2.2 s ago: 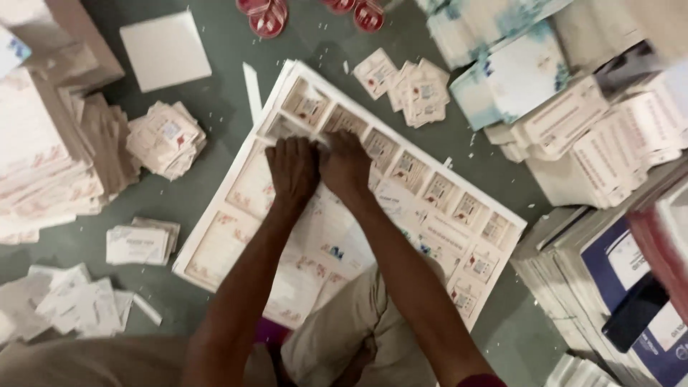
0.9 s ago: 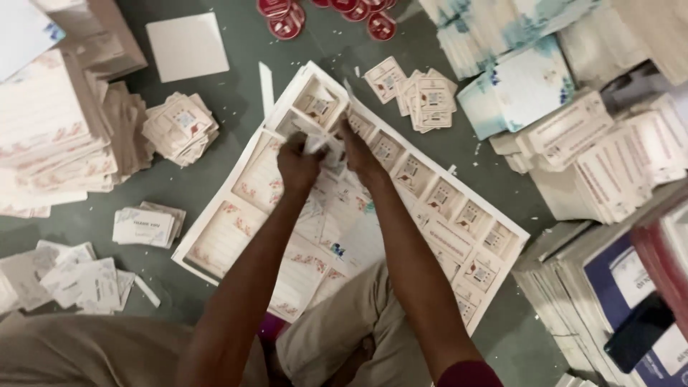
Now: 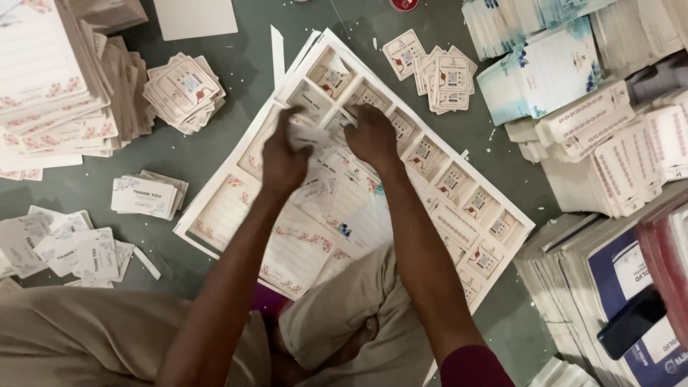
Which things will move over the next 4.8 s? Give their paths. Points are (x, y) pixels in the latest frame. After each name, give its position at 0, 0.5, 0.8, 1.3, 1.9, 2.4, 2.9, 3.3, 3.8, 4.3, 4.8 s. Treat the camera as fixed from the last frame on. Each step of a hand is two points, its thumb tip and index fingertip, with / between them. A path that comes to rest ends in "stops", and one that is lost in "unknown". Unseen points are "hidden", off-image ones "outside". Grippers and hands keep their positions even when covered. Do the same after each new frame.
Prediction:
bunch of white thank-you cards: (308, 135) (336, 142) (336, 141) (344, 136) (313, 176) (335, 157) (338, 150) (340, 151) (338, 137) (340, 135) (329, 186)
left hand: (310, 148)/(302, 111) (338, 154)/(329, 129) (339, 153)/(329, 126) (352, 145)/(341, 125) (316, 182)/(304, 165) (338, 162)/(332, 148) (344, 160)/(333, 135) (347, 162)/(341, 136) (343, 144)/(331, 126) (348, 138)/(335, 120) (331, 192)/(325, 173)
right hand: (348, 126)/(348, 104) (340, 118)/(347, 119) (340, 113)/(344, 120) (345, 111)/(341, 120) (342, 111)/(348, 118) (344, 100)/(359, 100) (336, 107)/(352, 112) (330, 102)/(348, 134) (346, 98)/(342, 116) (343, 105)/(341, 119) (344, 110)/(348, 119)

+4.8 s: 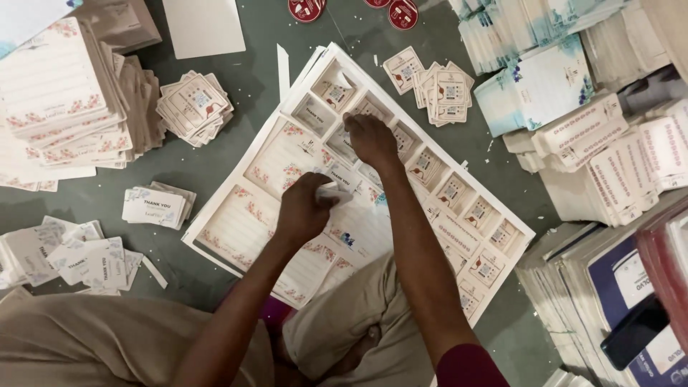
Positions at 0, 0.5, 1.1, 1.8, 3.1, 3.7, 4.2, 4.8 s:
bunch of white thank-you cards: (332, 192) (337, 161) (345, 165) (340, 152) (362, 138) (351, 137) (347, 132) (346, 142)
left hand: (334, 199)/(329, 180) (342, 167)/(336, 149) (355, 172)/(341, 147) (351, 163)/(336, 137) (354, 152)/(355, 130) (356, 157)/(349, 129) (352, 147)/(335, 119) (321, 141)/(324, 124)
right hand: (349, 121)/(352, 129) (350, 123)/(350, 133) (334, 118)/(353, 147) (343, 111)/(343, 130) (373, 95)/(360, 110) (356, 119)/(350, 121) (347, 143)/(352, 118) (346, 139)/(349, 126)

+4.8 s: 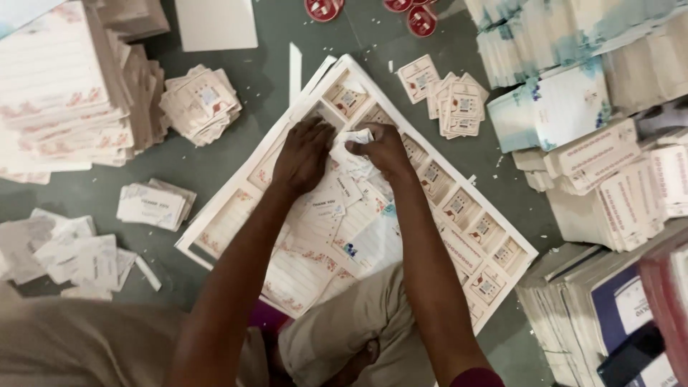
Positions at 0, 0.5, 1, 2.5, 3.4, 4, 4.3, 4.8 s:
bunch of white thank-you cards: (353, 146) (387, 159) (342, 254) (199, 180) (163, 196) stops
left hand: (327, 143)/(331, 126) (330, 155)/(325, 132) (346, 283)/(315, 219) (208, 192)/(153, 166) (383, 161)/(380, 159) (392, 161)/(387, 159) (391, 163)/(388, 154) (410, 181)/(392, 158)
right hand: (353, 144)/(356, 130) (388, 154)/(403, 136) (341, 243)/(317, 223) (452, 197)/(437, 190) (399, 162)/(403, 157) (404, 155)/(408, 153) (397, 153)/(400, 157) (408, 139)/(403, 147)

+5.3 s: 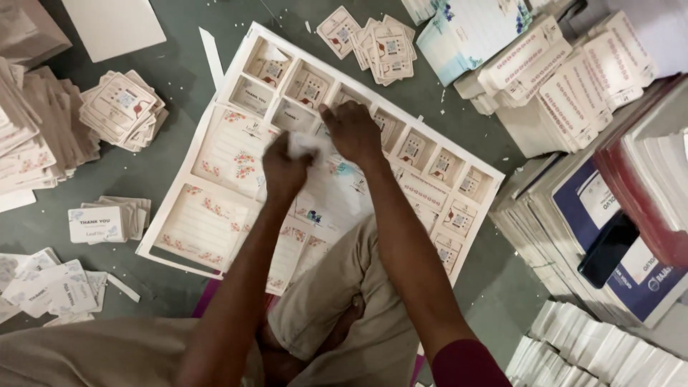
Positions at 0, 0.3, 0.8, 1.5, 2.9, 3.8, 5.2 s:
bunch of white thank-you cards: (308, 145) (320, 152) (323, 149) (325, 140) (322, 162) (325, 152) (326, 139)
left hand: (314, 154)/(307, 140) (325, 160)/(315, 146) (332, 155)/(315, 132) (337, 145)/(316, 145) (332, 168)/(317, 146) (333, 163)/(315, 132) (334, 143)/(318, 132)
right hand: (323, 106)/(337, 124) (326, 107)/(337, 124) (318, 115)/(326, 130) (325, 118)/(324, 129) (319, 109)/(334, 125) (313, 113)/(324, 123) (321, 104)/(327, 126)

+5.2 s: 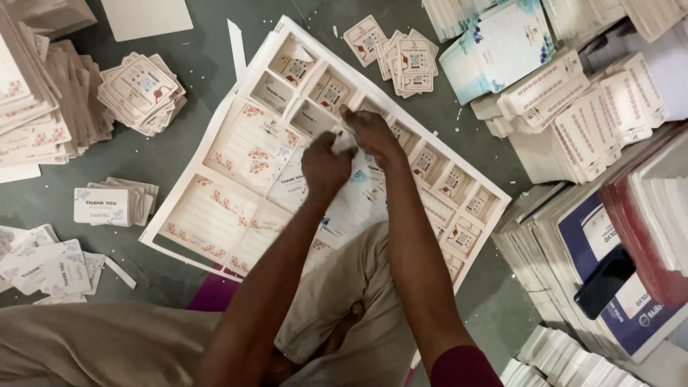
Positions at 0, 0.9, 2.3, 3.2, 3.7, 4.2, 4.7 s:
bunch of white thank-you cards: (345, 143) (334, 173) (349, 135) (353, 139) (356, 144) (351, 158) (358, 152)
left hand: (353, 147)/(337, 135) (337, 180)/(328, 170) (347, 149)/(349, 124) (350, 162)/(356, 132) (349, 161)/(362, 124) (345, 175)/(346, 161) (347, 165)/(359, 142)
right hand: (343, 108)/(345, 130) (339, 116)/(347, 134) (353, 99)/(356, 139) (349, 100)/(352, 114) (356, 97)/(352, 126) (353, 100)/(352, 115) (352, 101)/(348, 129)

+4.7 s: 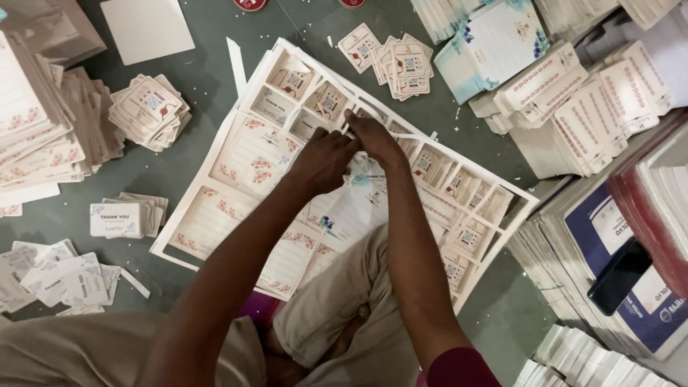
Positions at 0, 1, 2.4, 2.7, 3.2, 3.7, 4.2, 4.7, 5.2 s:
bunch of white thank-you cards: (355, 159) (353, 144) (240, 195) (252, 222) (291, 283) (289, 280) (272, 282) (285, 280) (303, 283)
white die-cut paper waste frame: (419, 145) (411, 139) (384, 139) (410, 237) hidden hidden hidden hidden hidden
left hand: (345, 172)/(355, 150) (345, 159)/(360, 123) (246, 208)/(230, 188) (252, 236)/(233, 206) (273, 312)/(281, 271) (285, 313)/(268, 262) (272, 317)/(250, 264) (283, 307)/(264, 264) (304, 323)/(297, 272)
right hand: (347, 110)/(346, 137) (350, 118)/(347, 126) (349, 137)/(363, 124) (326, 251)/(337, 218) (318, 263)/(284, 264) (302, 264)/(283, 252) (293, 266)/(273, 249) (284, 260)/(277, 245) (299, 259)/(291, 251)

